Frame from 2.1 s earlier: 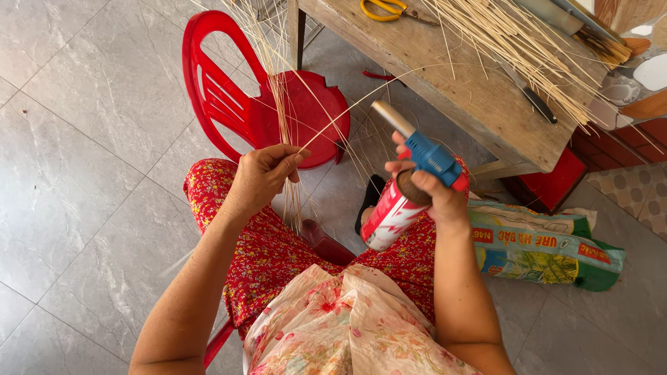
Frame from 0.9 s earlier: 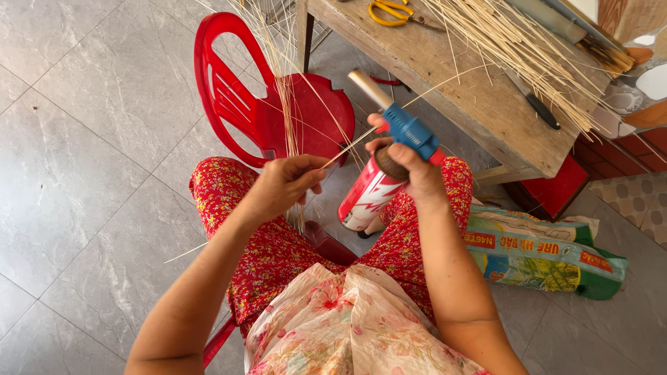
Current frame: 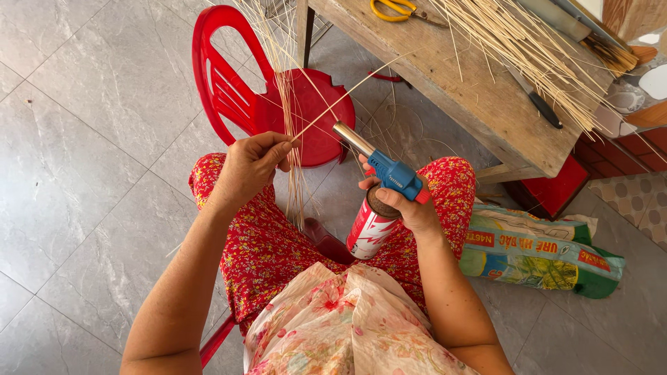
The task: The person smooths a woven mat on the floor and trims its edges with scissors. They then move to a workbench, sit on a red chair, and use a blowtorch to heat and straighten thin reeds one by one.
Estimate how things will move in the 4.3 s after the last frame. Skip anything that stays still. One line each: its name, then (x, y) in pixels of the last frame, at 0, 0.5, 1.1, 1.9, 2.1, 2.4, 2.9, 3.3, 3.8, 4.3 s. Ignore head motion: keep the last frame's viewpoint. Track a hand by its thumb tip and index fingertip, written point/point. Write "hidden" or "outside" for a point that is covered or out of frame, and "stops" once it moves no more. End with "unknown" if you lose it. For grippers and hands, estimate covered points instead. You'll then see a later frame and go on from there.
blue blowtorch on red gas canister: (384, 195) (417, 164) (392, 166) (388, 189) (376, 190) (401, 164) (391, 153) (405, 118) (400, 157) (386, 172)
thin pale reed: (295, 139) (302, 143) (338, 161) (281, 137) (284, 138) (285, 139) (306, 144) (305, 147) (287, 126) (290, 128)
left hand: (289, 143)/(298, 144) (296, 147)/(303, 148) (333, 167)/(342, 163) (274, 145)/(282, 142) (279, 147)/(286, 145) (279, 146)/(288, 146) (297, 153)/(304, 153) (295, 158)/(303, 154) (271, 142)/(278, 140) (276, 144)/(283, 143)
right hand: (383, 191)/(373, 165) (424, 147)/(417, 126) (400, 154)/(382, 127) (388, 184)/(377, 154) (376, 182)/(367, 156) (404, 150)/(398, 126) (401, 136)/(386, 111) (420, 99)/(405, 73) (405, 148)/(396, 113) (388, 164)/(379, 133)

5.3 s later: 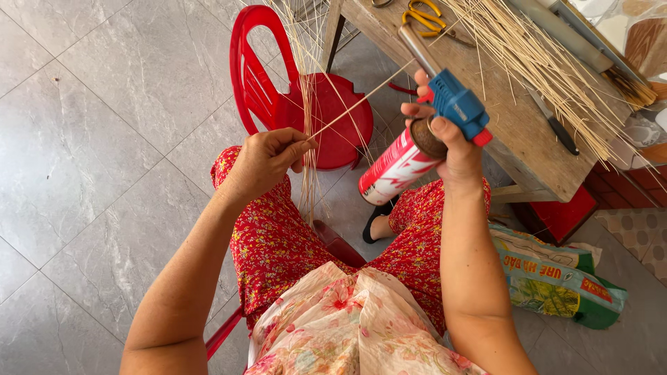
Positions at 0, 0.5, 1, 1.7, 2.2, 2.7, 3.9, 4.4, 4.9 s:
blue blowtorch on red gas canister: (427, 136) (400, 187) (411, 170) (397, 157) (405, 181) (418, 175) (452, 150) (446, 148) (441, 147)
thin pale reed: (326, 127) (321, 116) (333, 127) (366, 140) (338, 125) (330, 122) (145, 119) (168, 101) (190, 84)
left hand: (310, 143)/(314, 147) (304, 136)/(310, 137) (319, 144)/(322, 146) (334, 155)/(339, 151) (327, 141)/(326, 148) (318, 137)/(319, 144) (144, 126)/(149, 134) unknown
right hand: (436, 125)/(427, 91) (402, 181)/(391, 148) (418, 161)/(407, 126) (398, 147)/(392, 112) (408, 175)/(394, 142) (426, 166)/(413, 138) (468, 137)/(455, 115) (462, 135)/(449, 115) (452, 133)/(442, 114)

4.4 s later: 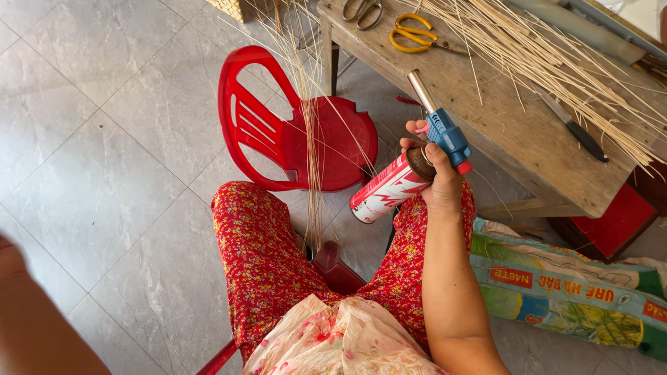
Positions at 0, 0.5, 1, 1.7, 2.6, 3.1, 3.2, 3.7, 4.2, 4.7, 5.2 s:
blue blowtorch on red gas canister: (420, 160) (415, 159) (403, 160) (374, 124) (360, 110) (361, 110) (361, 111) (361, 112) (361, 111) (383, 138) (408, 143)
thin pale reed: (164, 136) (181, 120) (197, 104) stops
right hand: (431, 146)/(423, 125) (421, 144)/(415, 124) (409, 146)/(402, 125) (363, 123)/(369, 100) (374, 126)/(391, 117) (374, 127)/(391, 120) (374, 127)/(391, 121) (374, 128)/(390, 123) (372, 128)/(392, 118) (366, 146)/(380, 116) (395, 135)/(411, 114)

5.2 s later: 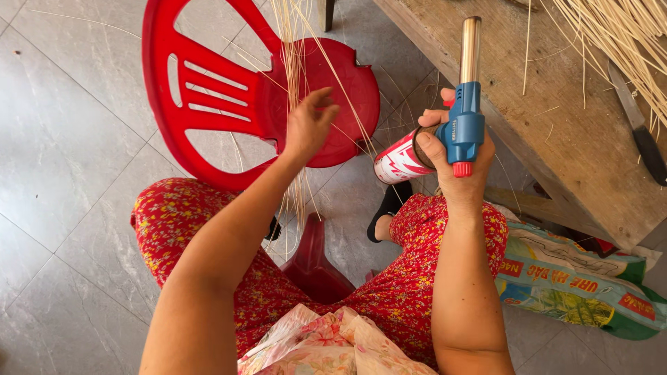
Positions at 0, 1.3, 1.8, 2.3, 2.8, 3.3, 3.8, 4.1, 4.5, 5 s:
blue blowtorch on red gas canister: (436, 146) (447, 136) (460, 174) (434, 224) (425, 221) (423, 219) (403, 201) (417, 181) (402, 187) (428, 197)
long thin pale reed: hidden (336, 150) outside (270, 229) (322, 253) (323, 236) (306, 182) (293, 184) (303, 128) (278, 103)
left hand: (340, 112)/(333, 89) (329, 127)/(334, 122) (72, 364)/(79, 358) (267, 247)/(273, 228) (255, 276)/(253, 271) (77, 283)/(79, 264) (291, 187)/(306, 166) (254, 197)/(265, 168) (299, 135)/(306, 124) (278, 113)/(282, 98)
right hand: (419, 134)/(445, 98) (434, 124)/(463, 82) (477, 169)/(473, 107) (451, 232)/(423, 148) (443, 235)/(405, 153) (429, 233)/(402, 153) (398, 207)/(388, 135) (409, 186)/(405, 116) (395, 191)/(391, 125) (422, 199)/(418, 144)

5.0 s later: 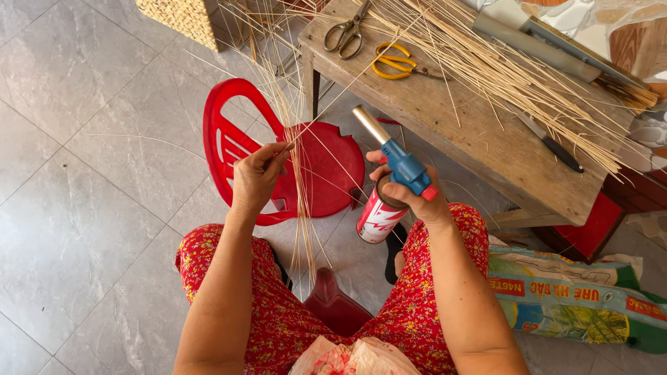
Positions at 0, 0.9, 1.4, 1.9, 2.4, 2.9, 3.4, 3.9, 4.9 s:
blue blowtorch on red gas canister: (393, 189) (440, 157) (436, 160) (415, 177) (403, 186) (395, 190) (401, 184) (385, 194) (398, 161)
long thin pale reed: (287, 147) (295, 153) (297, 152) (296, 151) (298, 150) (297, 149) (299, 147) (300, 148) (301, 182)
left hand: (287, 153)/(289, 144) (295, 161)/(297, 153) (296, 162)/(297, 154) (295, 159)/(297, 152) (296, 158)/(298, 150) (295, 158)/(297, 150) (296, 158)/(298, 151) (299, 156)/(301, 150) (298, 187)/(303, 185)
right hand: (387, 186)/(380, 157) (446, 145)/(444, 117) (440, 148)/(440, 118) (412, 170)/(407, 140) (397, 179)/(391, 151) (387, 186)/(381, 159) (393, 179)/(387, 152) (377, 189)/(370, 162) (396, 151)/(393, 120)

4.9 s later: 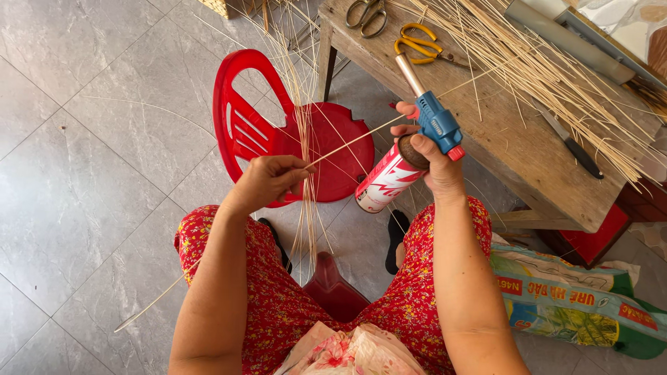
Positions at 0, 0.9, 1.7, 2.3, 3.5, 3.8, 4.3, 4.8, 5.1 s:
blue blowtorch on red gas canister: (414, 150) (398, 165) (379, 165) (400, 163) (395, 157) (383, 157) (427, 145) (375, 179) (393, 158)
long thin pale reed: (310, 166) (288, 137) (319, 168) (245, 187) (245, 202) (241, 219) (215, 200) (220, 193) (222, 193)
left hand: (307, 171)/(311, 168) (293, 139)/(295, 134) (335, 166)/(335, 158) (294, 141)/(297, 136) (306, 146)/(308, 144) (326, 161)/(328, 155) (289, 147)/(291, 144) (286, 131)/(288, 128) (286, 132)/(287, 130)
right hand: (414, 140)/(411, 106) (390, 159)/(385, 132) (376, 155)/(371, 124) (395, 156)/(391, 123) (393, 146)/(389, 116) (381, 147)/(378, 115) (420, 138)/(431, 99) (364, 180)/(358, 149) (383, 155)/(380, 124)

